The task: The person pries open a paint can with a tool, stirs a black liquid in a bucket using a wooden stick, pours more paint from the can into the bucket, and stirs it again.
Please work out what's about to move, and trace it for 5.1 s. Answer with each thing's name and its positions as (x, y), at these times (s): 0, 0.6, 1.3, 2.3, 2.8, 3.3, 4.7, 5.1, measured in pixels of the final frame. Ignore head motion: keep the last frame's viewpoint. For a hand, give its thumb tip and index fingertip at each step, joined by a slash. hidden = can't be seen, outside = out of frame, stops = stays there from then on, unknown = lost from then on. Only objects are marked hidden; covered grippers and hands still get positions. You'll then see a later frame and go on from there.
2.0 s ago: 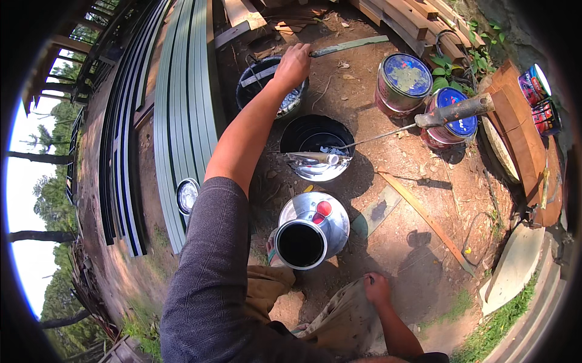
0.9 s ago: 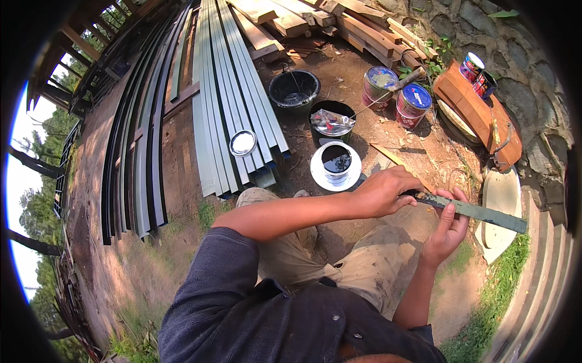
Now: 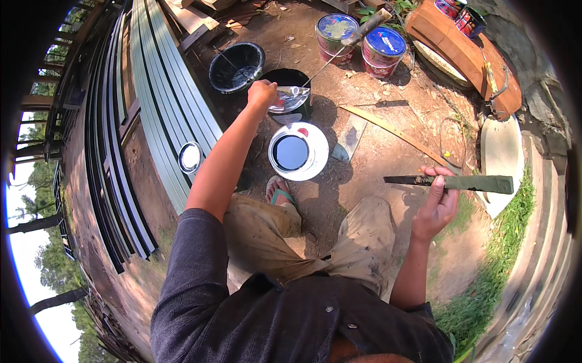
flat green wooden stirring stick: (450, 182) (465, 193) (319, 170) (446, 111) (422, 129) (320, 114) (322, 94) (314, 91)
paint roller with metal rod and wooden handle: (344, 48) (349, 147) (313, 136) (366, 90) stops
black-stained tin bucket with partly cut silver top: (286, 94) (297, 86) (306, 87) (300, 96) stops
left hand: (275, 83)/(275, 87) (281, 79)/(284, 78) (292, 74)/(289, 68) (280, 77)/(277, 46) (262, 112)/(259, 96) (251, 118)/(246, 109) (280, 138)/(280, 138) (279, 140)/(281, 138)
right hand: (440, 177)/(437, 168) (456, 186)/(453, 177) (303, 191)/(326, 147) (429, 111)/(451, 97) (406, 124)/(403, 110) (299, 118)/(299, 110) (300, 127)/(300, 121) (299, 122)/(297, 118)

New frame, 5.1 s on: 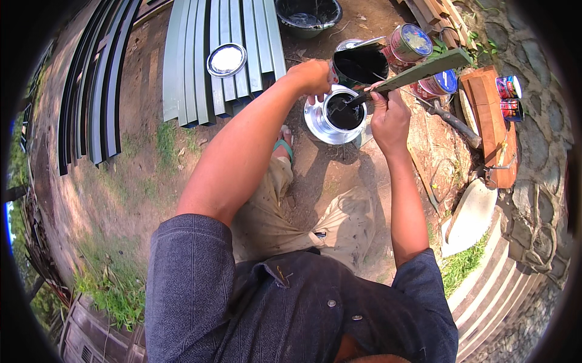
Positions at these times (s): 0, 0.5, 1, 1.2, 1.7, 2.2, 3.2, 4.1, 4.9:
flat green wooden stirring stick: (407, 77) (423, 99) (435, 106) (447, 107) (410, 92) (444, 109) (392, 94) (400, 84) (408, 109)
right hand: (376, 91)/(375, 86) (401, 99)/(402, 103) (436, 101)/(436, 102) (441, 102)/(442, 99) (372, 101)/(374, 95) (427, 104)/(428, 103) (371, 102)/(374, 93) (374, 100)/(381, 95) (371, 109)/(368, 103)

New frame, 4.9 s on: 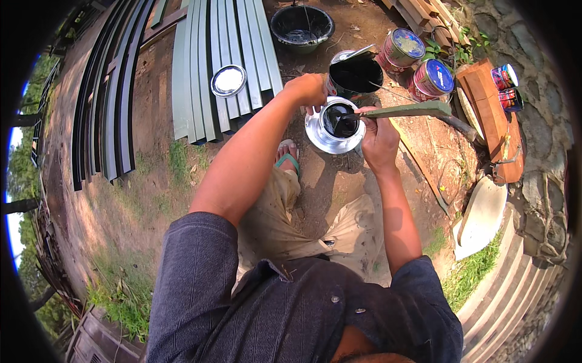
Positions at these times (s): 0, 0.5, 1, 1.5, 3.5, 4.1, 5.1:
flat green wooden stirring stick: (400, 111) (396, 88) (404, 99) (398, 88) (389, 104) (404, 95) (414, 109)
right hand: (365, 116)/(361, 110) (367, 106)/(366, 98) (363, 107)/(364, 103) (371, 110)/(372, 102) (359, 112)/(355, 102) (366, 109)/(363, 104) (399, 107)/(399, 111)

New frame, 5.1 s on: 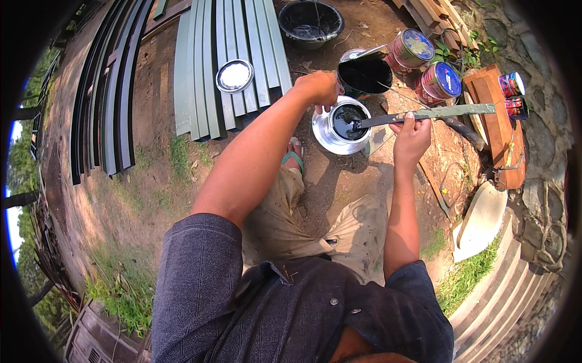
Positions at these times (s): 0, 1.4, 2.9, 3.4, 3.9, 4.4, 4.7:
flat green wooden stirring stick: (424, 114) (416, 92) (407, 80) (429, 116) (412, 112) (406, 106) (412, 99)
right hand: (409, 112)/(409, 116) (385, 108)/(387, 106) (379, 103)/(386, 100) (423, 111)/(423, 114) (378, 113)/(378, 107) (374, 111)/(375, 107) (376, 108)/(379, 104)

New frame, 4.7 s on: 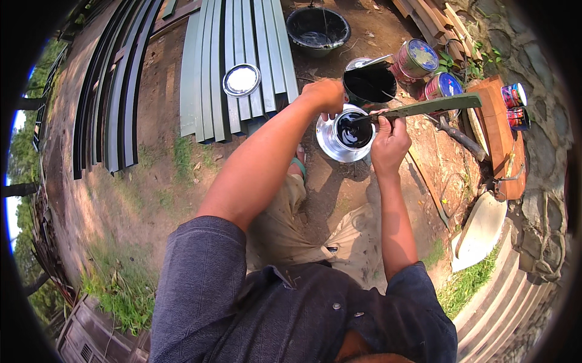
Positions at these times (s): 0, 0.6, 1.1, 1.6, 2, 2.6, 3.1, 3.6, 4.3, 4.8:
flat green wooden stirring stick: (415, 109) (409, 110) (410, 112) (416, 105) (416, 104) (417, 103) (413, 97) (392, 105) (425, 128) (435, 127)
right hand: (380, 117)/(382, 113) (382, 118)/(381, 112) (378, 116)/(380, 112) (380, 114)/(378, 110) (383, 120)/(382, 115) (383, 117)/(379, 115) (385, 115)/(382, 108) (371, 113)/(366, 106) (418, 123)/(418, 121) (447, 125)/(445, 119)

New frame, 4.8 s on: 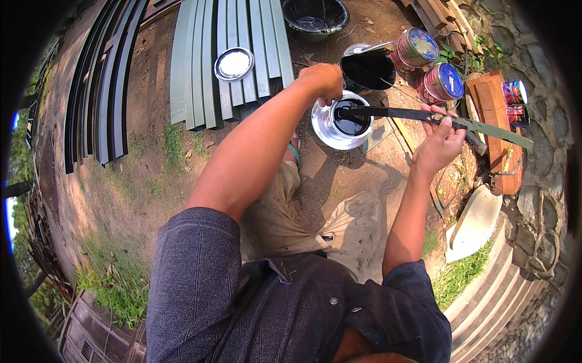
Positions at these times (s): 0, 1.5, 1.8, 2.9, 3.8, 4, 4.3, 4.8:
flat green wooden stirring stick: (436, 118) (412, 99) (419, 98) (397, 88) (450, 123) (451, 127) (422, 118) (417, 82)
right hand: (449, 117)/(447, 110) (382, 101)/(378, 98) (381, 108)/(380, 101) (373, 107)/(368, 99) (449, 116)/(452, 112) (425, 114)/(429, 108) (380, 107)/(377, 103) (370, 96)/(366, 92)

